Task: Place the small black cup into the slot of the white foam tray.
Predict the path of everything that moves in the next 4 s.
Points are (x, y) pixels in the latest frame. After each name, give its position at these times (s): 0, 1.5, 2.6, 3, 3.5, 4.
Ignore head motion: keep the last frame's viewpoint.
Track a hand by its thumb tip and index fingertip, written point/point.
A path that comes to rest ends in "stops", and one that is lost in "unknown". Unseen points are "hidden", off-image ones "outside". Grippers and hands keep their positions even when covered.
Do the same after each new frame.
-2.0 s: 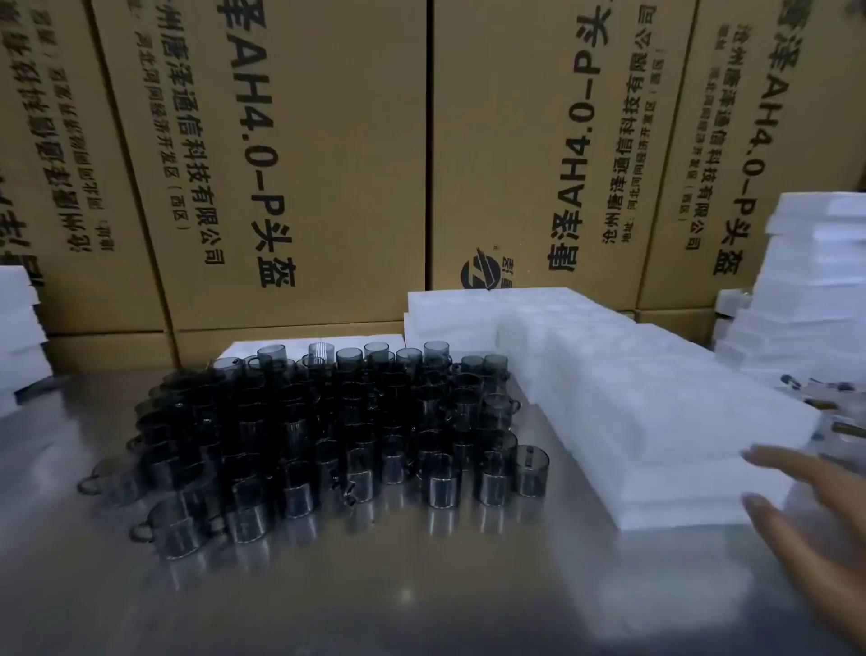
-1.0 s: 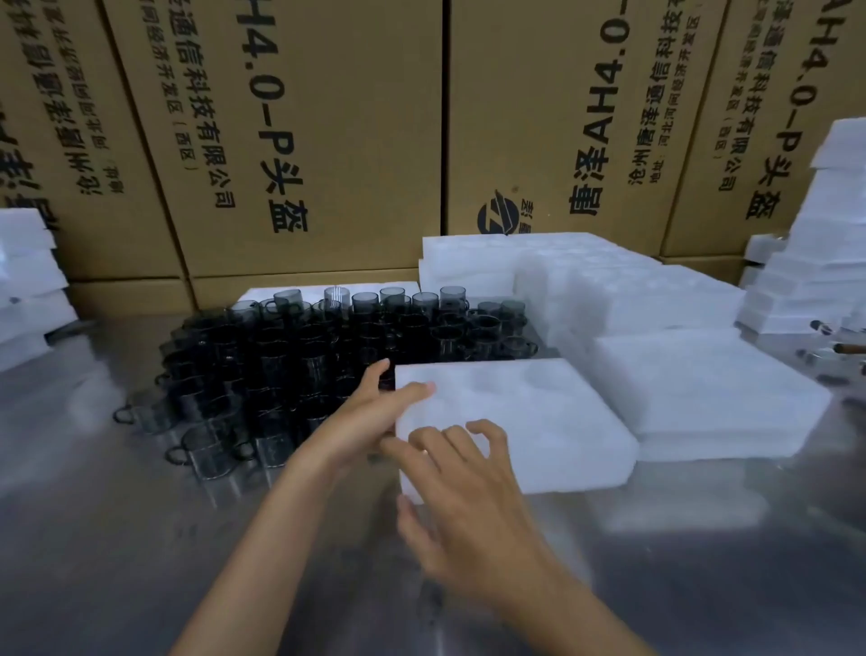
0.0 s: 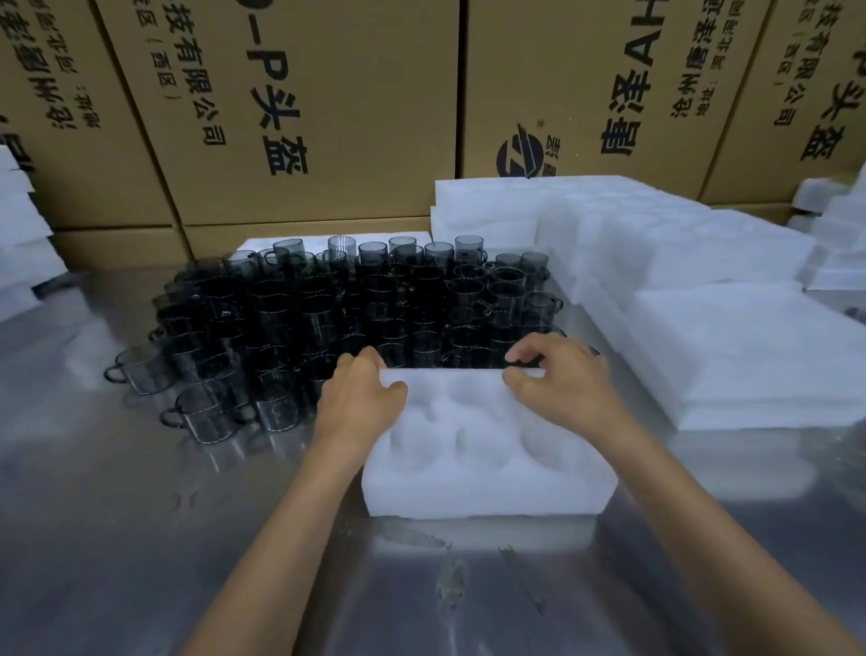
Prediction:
small black glass cup: hidden (423, 348) (407, 389) stops
left hand: (390, 380)/(382, 374) (417, 381)/(415, 322) (397, 391)/(402, 368) (398, 380)/(406, 356) (406, 378)/(417, 361) (405, 374)/(415, 350)
right hand: (506, 369)/(503, 358) (449, 376)/(425, 311) (424, 389)/(417, 360) (423, 390)/(414, 362) (488, 306)/(500, 291) (473, 307)/(479, 312)

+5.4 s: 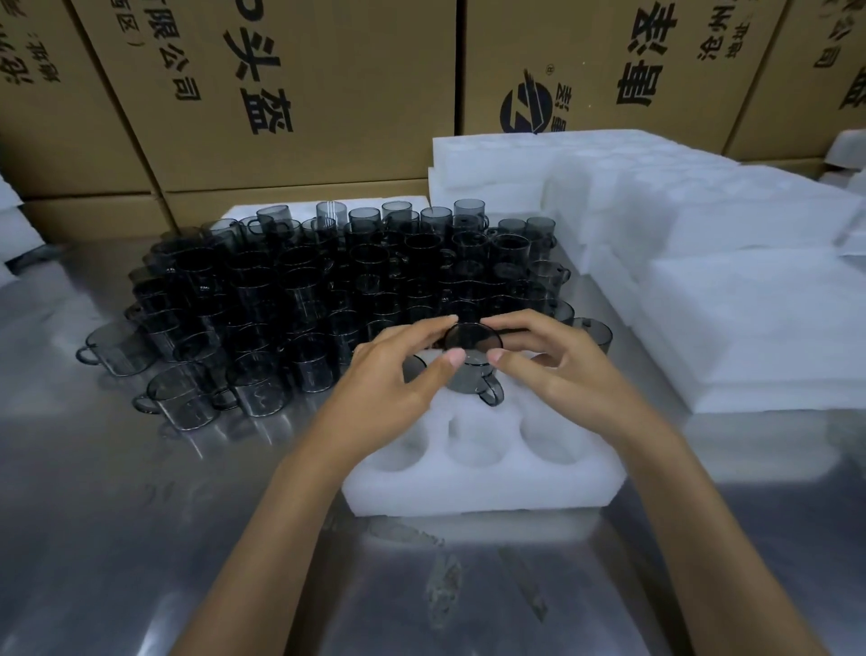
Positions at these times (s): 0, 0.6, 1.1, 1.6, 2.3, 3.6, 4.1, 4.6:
small black glass cup: (591, 337) (591, 337) (593, 343) (596, 309) (562, 312) (544, 361) (533, 370) (531, 371)
left hand: (459, 356)/(456, 309) (454, 373)/(452, 342) (451, 371)/(453, 343) (450, 367)/(451, 331) (553, 346)/(543, 283) (535, 367)/(529, 324) (526, 373)/(522, 339) (523, 371)/(519, 337)
right hand: (491, 352)/(482, 324) (478, 377)/(472, 348) (592, 345)/(586, 324) (573, 331)/(595, 324) (592, 271)/(570, 312) (556, 327)/(550, 319) (551, 364)/(534, 346) (592, 329)/(574, 319)

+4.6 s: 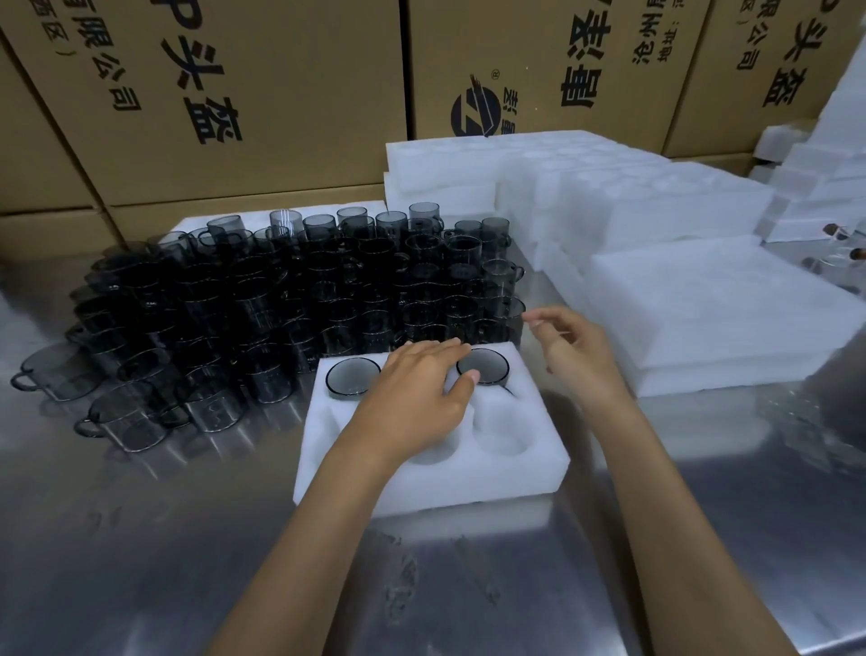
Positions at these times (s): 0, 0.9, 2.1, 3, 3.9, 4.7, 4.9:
small black glass cup: hidden (493, 303) (284, 464) (301, 467) (328, 456) stops
small black glass cup: hidden hidden hidden hidden hidden (442, 296) (418, 312)
left hand: (473, 367)/(470, 335) (448, 332)/(437, 270) (316, 397)/(310, 404) (329, 438)/(305, 413) (392, 345)/(406, 349) (402, 341)/(398, 292) (439, 348)/(403, 280)
right hand: (539, 323)/(521, 315) (495, 324)/(515, 311) (344, 448)/(325, 394) (349, 448)/(341, 421) (461, 344)/(457, 354) (464, 300)/(445, 277) (445, 307)/(434, 285)

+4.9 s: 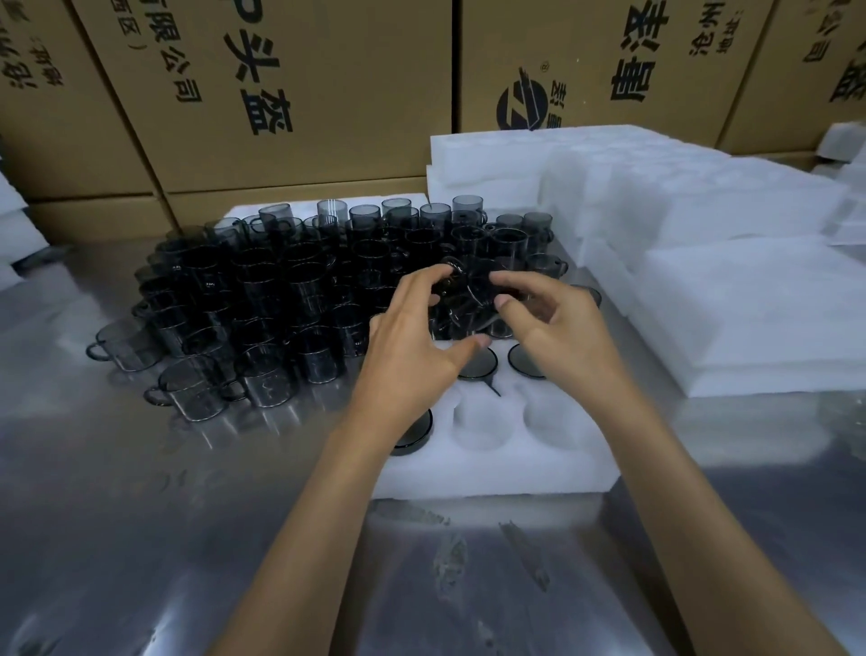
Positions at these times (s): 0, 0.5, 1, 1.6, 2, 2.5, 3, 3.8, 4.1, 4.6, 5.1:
white foam tray: (484, 419) (484, 419) (484, 419) (484, 419) (484, 419) (484, 419) (479, 401) (480, 402) (480, 402) (480, 402) (469, 415)
small black glass cup: (476, 298) (485, 390) (484, 407) (482, 413) (479, 420) (482, 420) (477, 401) (495, 396) (495, 396) (495, 396) hidden
small black glass cup: (576, 308) (576, 308) (576, 308) (576, 308) (576, 308) (577, 309) (583, 298) (557, 372) (557, 389) (552, 398) (546, 417)
left hand: (493, 335)/(459, 267) (494, 415)/(473, 348) (477, 394)/(471, 365) (471, 431)/(469, 386) (467, 437)/(468, 356) (476, 403)/(496, 362) (477, 387)/(487, 342) (542, 404)/(551, 316) (555, 409)/(552, 334) (553, 412)/(547, 359) (538, 402)/(546, 351)
right hand: (499, 296)/(488, 273) (481, 354)/(476, 353) (484, 364)/(479, 373) (484, 390)/(474, 354) (476, 402)/(478, 330) (579, 323)/(590, 293) (579, 313)/(586, 306) (562, 331)/(557, 322) (548, 350)/(543, 360) (539, 359)/(544, 319) (543, 381)/(539, 364)

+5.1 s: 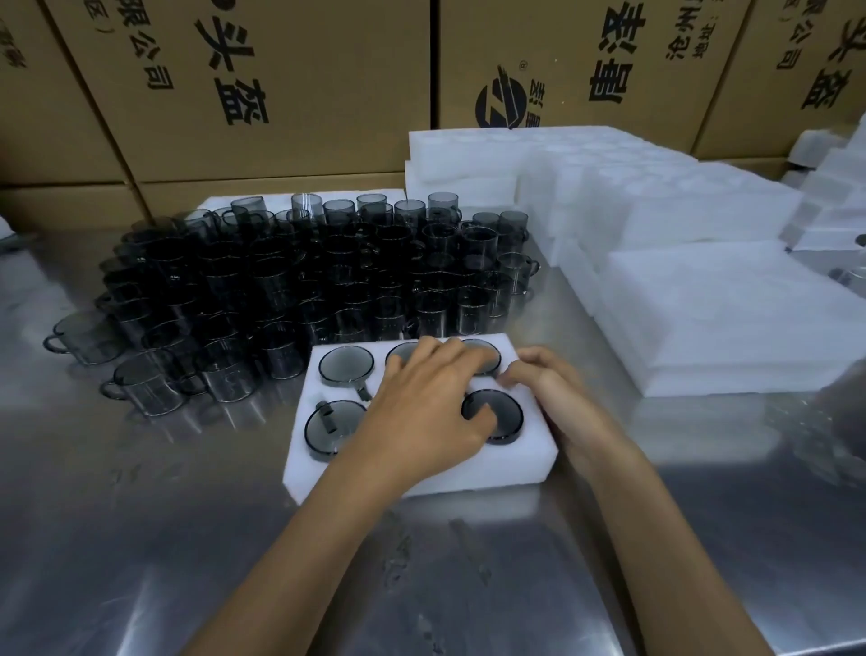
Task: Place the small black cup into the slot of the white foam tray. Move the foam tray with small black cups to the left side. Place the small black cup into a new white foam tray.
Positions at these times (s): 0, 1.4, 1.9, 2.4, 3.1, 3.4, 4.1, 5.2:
white foam tray: (419, 413) (166, 115) (46, 182) (103, 226) (76, 228) stops
white foam tray: (724, 304) (724, 304) (724, 304) (724, 304) (724, 304) (724, 304) (582, 376) (431, 410)
small black glass cup: (345, 365) (68, 104) outside (4, 192) (32, 232) stops
small black glass cup: (405, 356) (128, 85) hidden hidden (60, 216) stops
small black glass cup: (482, 356) (168, 64) (119, 149) (92, 197) (83, 204) stops
small black glass cup: (333, 427) (155, 125) hidden hidden (80, 232) stops
small black glass cup: hidden (183, 88) (137, 167) (110, 213) (103, 216) stops
small black glass cup: (491, 415) (210, 63) (157, 150) (128, 198) (123, 204) stops
left hand: (491, 400)/(501, 350) (167, 124)/(161, 121) (60, 170)/(52, 174) (87, 208)/(105, 218) (396, 242)/(402, 217) (504, 361)/(524, 321) (453, 311)/(472, 318) (324, 334)/(354, 336)
right hand: (498, 380)/(497, 363) (375, 206)/(355, 203) (339, 203)/(322, 201) (348, 189)/(333, 186) (417, 223)/(398, 226) (611, 256)/(619, 240) (420, 350)/(448, 354) (338, 391)/(353, 403)

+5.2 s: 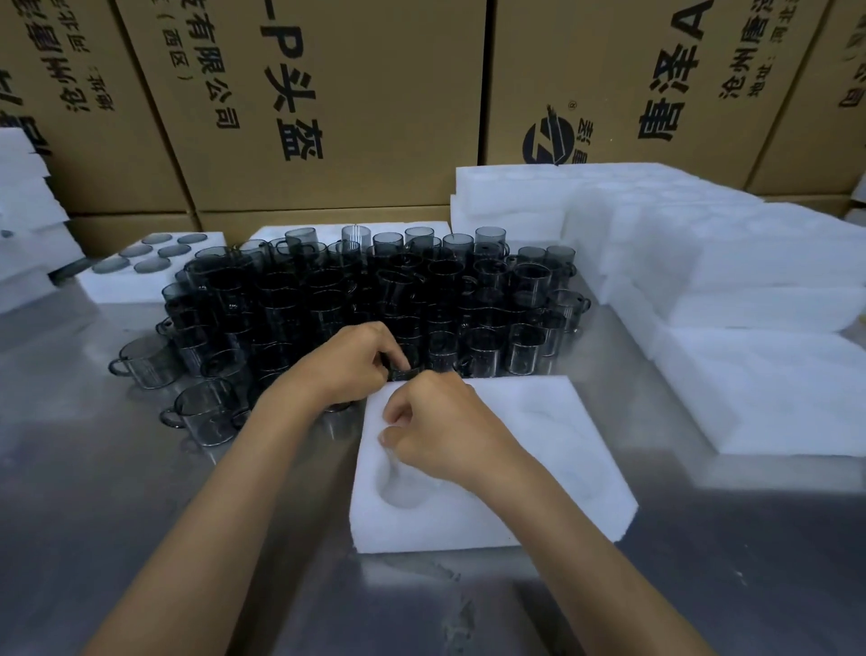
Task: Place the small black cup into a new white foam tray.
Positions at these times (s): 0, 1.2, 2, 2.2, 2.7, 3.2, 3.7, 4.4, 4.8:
white foam tray: (494, 460) (477, 462) (477, 462) (477, 462) (477, 462) (478, 436) (473, 433) (481, 435) (481, 435)
small black glass cup: (402, 368) (422, 370) (411, 392) (410, 398) (411, 406) (421, 377) (421, 377) (421, 377) hidden
small black glass cup: hidden hidden hidden hidden hidden hidden (332, 312) (485, 338) (481, 365)
left hand: (376, 369)/(406, 372) (430, 367)/(435, 323) (419, 415)/(412, 368) (417, 407)/(416, 373) (419, 421)/(422, 382) (417, 391)/(421, 357) (343, 330)/(342, 314) (492, 378)/(471, 293) (470, 367)/(468, 307)
right hand: (394, 433)/(411, 446) (433, 395)/(430, 348) (438, 387)/(415, 363) (429, 396)/(416, 371) (427, 403)/(422, 374) (498, 379)/(489, 353) (500, 370)/(499, 351) (508, 333)/(497, 313) (497, 352)/(478, 331)

